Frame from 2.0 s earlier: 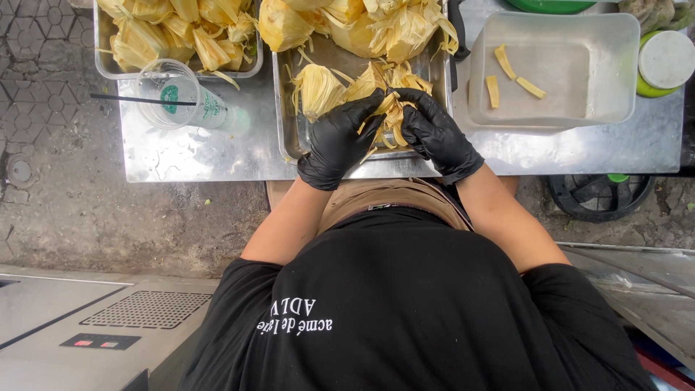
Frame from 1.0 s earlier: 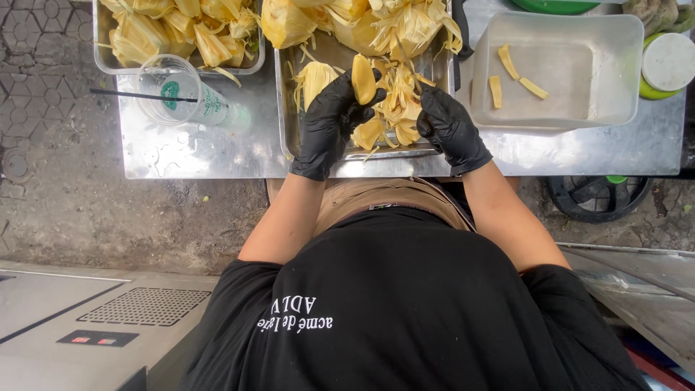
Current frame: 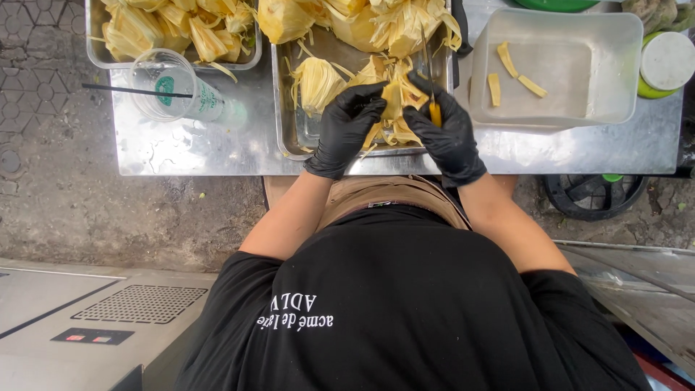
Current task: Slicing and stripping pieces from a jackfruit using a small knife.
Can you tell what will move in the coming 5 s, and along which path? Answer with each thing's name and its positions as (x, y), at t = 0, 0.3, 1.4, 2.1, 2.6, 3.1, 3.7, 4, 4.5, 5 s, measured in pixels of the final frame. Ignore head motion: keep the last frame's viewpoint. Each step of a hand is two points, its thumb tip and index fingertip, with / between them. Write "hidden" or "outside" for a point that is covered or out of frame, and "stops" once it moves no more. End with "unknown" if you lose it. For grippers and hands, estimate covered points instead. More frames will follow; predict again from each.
small knife with yellow handle: (431, 89) (444, 96) (403, 124) (416, 85) (405, 84) (393, 88) (441, 102) (449, 95) (508, 76) (574, 108)
small yellow jackfruit strip: (391, 96) (376, 92) (374, 100) (386, 90) (388, 98) (390, 105) (405, 115) (383, 82) (448, 76) (499, 80)
orange-yellow jackfruit slice: hidden hidden hidden hidden hidden hidden (434, 74) (462, 63) (514, 41) (544, 79)
left hand: (380, 106)/(379, 90) (369, 98)/(369, 85) (364, 102)/(367, 87) (369, 98)/(366, 70) (379, 110)/(382, 96) (376, 102)/(382, 96) (397, 125)/(401, 112) (387, 95)/(389, 95) (448, 88)/(446, 89) (516, 57)/(512, 41)
right hand: (409, 114)/(411, 80) (415, 103)/(414, 98) (416, 134)/(396, 125) (387, 112)/(390, 85) (397, 111)/(399, 101) (400, 101)/(408, 73) (435, 76)/(427, 77) (419, 102)/(427, 98) (519, 80)/(520, 49) (573, 99)/(571, 96)

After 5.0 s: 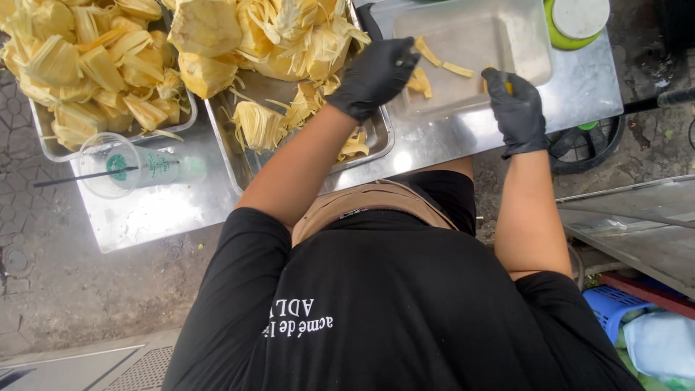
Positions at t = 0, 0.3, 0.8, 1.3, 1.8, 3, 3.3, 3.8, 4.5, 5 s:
small knife with yellow handle: (494, 85) (526, 54) (394, 133) (305, 137) (310, 135) (340, 116) (346, 113) (301, 139) (302, 142) (286, 120)
small yellow jackfruit strip: (415, 78) (405, 92) stops
orange-yellow jackfruit slice: (437, 74) (459, 89) stops
yellow jackfruit pod: hidden (314, 141) (293, 134) (289, 130) (308, 133) (289, 156) (273, 137) (280, 125) (281, 133) (284, 141)
left hand: (417, 56)/(412, 42) (321, 106)/(319, 96) (294, 139)/(283, 125) (270, 120)/(281, 110) (293, 121)/(304, 107) (286, 146)/(305, 130) (283, 139)/(283, 102) (303, 130)/(272, 102) (298, 145)/(280, 103) (308, 132)/(285, 108)
right hand: (489, 78)/(489, 74) (493, 74)/(500, 63) (397, 118)/(376, 104) (325, 152)/(309, 119) (330, 145)/(314, 102) (361, 75)/(348, 58) (345, 104)/(339, 104) (326, 148)/(307, 115) (320, 153)/(303, 113) (315, 139)/(298, 112)

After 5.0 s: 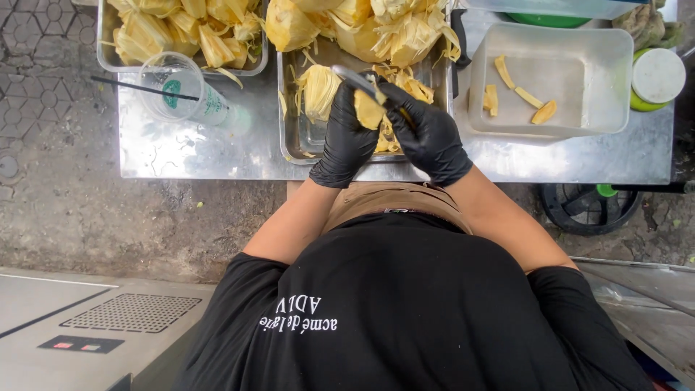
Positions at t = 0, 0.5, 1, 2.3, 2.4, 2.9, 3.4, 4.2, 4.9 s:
small knife with yellow handle: (369, 89) (402, 74) hidden (444, 71) (440, 77) (486, 93) (465, 56) (455, 79) (436, 63)
yellow jackfruit pod: (368, 108) (326, 94) (319, 86) (355, 85) (350, 82) (383, 78) (404, 95) (391, 79) (380, 75)
left hand: (383, 108)/(372, 76) (356, 98)/(342, 70) (332, 85)/(341, 69) (382, 97)/(380, 74) (375, 93)/(374, 70) (380, 117)/(366, 42) (389, 99)/(397, 79) (385, 104)/(380, 60) (377, 99)/(354, 57)
right hand: (390, 117)/(386, 84) (422, 96)/(408, 81) (404, 116)/(397, 109) (420, 108)/(423, 72) (423, 110)/(433, 64) (457, 100)/(472, 60) (428, 85)/(430, 77) (411, 98)/(422, 86) (409, 92)/(408, 70)

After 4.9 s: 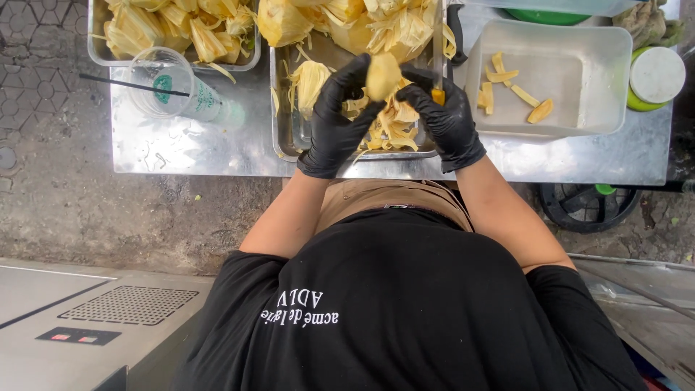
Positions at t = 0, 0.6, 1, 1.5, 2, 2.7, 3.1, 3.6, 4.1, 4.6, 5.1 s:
small knife with yellow handle: (439, 65) (563, 14) (470, 74) (491, 100) (418, 113) (458, 117) (432, 117) (430, 81) (440, 83) (423, 89) (420, 112)
large fibrous jackfruit chunk: (311, 86) (311, 86) (311, 86) (311, 86) (311, 86) (330, 88) (366, 102) (409, 115) (399, 106) (398, 120) (402, 131)
left hand: (379, 100)/(357, 57) (313, 90)/(294, 60) (354, 100)/(365, 56) (371, 121)/(370, 93) (392, 119)/(379, 89) (342, 106)/(314, 54) (366, 125)/(343, 85) (408, 159)/(377, 63) (387, 127)/(370, 71) (405, 155)/(379, 75) (385, 127)/(379, 85)
right hand: (411, 93)/(410, 72) (515, 6)/(492, 14) (462, 68)/(439, 60) (476, 113)/(454, 104) (422, 132)/(422, 103) (435, 125)/(437, 110) (400, 146)/(414, 95) (427, 84)/(399, 83) (403, 129)/(428, 66) (406, 133)/(403, 99) (404, 167)/(414, 79)

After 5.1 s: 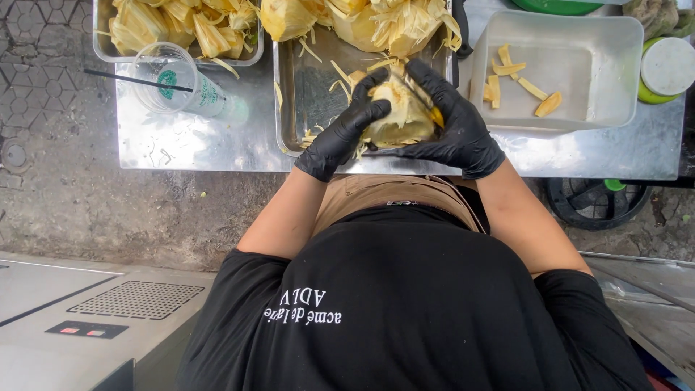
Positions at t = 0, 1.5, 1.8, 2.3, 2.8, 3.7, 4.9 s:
small knife with yellow handle: (421, 98) (380, 115) (369, 100) (390, 101) (413, 61) (436, 109) (431, 65)
large fibrous jackfruit chunk: (400, 111) (366, 82) (376, 90) (369, 96) (371, 94) (311, 84) (359, 87)
left hand: (385, 114)/(380, 73) (379, 103)/(355, 52) (385, 116)/(369, 59) (381, 114)/(366, 61) (385, 119)/(371, 61) (301, 101)/(307, 77) (349, 112)/(346, 80)
right hand: (404, 154)/(415, 64) (398, 134)/(399, 87) (387, 116)/(394, 69) (408, 117)/(410, 68) (428, 85)/(414, 74) (435, 90)/(442, 119) (426, 110)/(425, 50)

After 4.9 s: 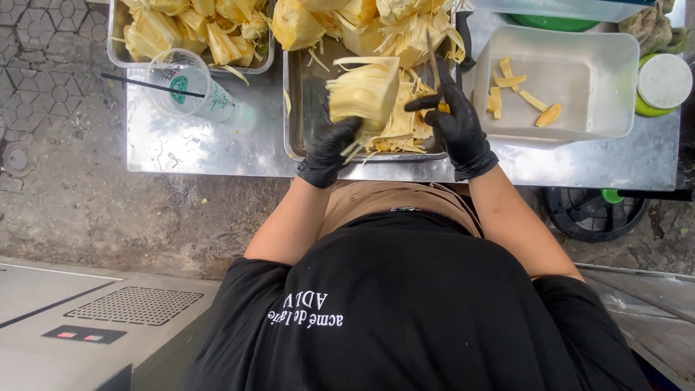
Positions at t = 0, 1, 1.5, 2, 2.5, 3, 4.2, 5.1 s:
small knife with yellow handle: (437, 74) (438, 93) (447, 93) (435, 116) (509, 82) (570, 33) (469, 67) (412, 100)
large fibrous jackfruit chunk: (365, 95) (402, 120) (403, 120) (405, 134) (376, 118) (349, 132) (397, 113) (389, 87)
fibrous jackfruit half-chunk: hidden hidden hidden hidden (438, 125) (477, 78) hidden hidden
left hand: (355, 118)/(353, 87) (414, 157)/(403, 79) (410, 149)/(411, 86) (407, 158)/(401, 95) (375, 133)/(391, 82) (342, 128)/(350, 114) (399, 127)/(406, 112) (398, 107)/(390, 59)
right hand: (431, 117)/(431, 60) (407, 145)/(409, 97) (414, 143)/(415, 102) (414, 147)/(407, 114) (454, 124)/(442, 100) (507, 65)/(495, 46) (420, 94)/(416, 89) (428, 122)/(420, 88)

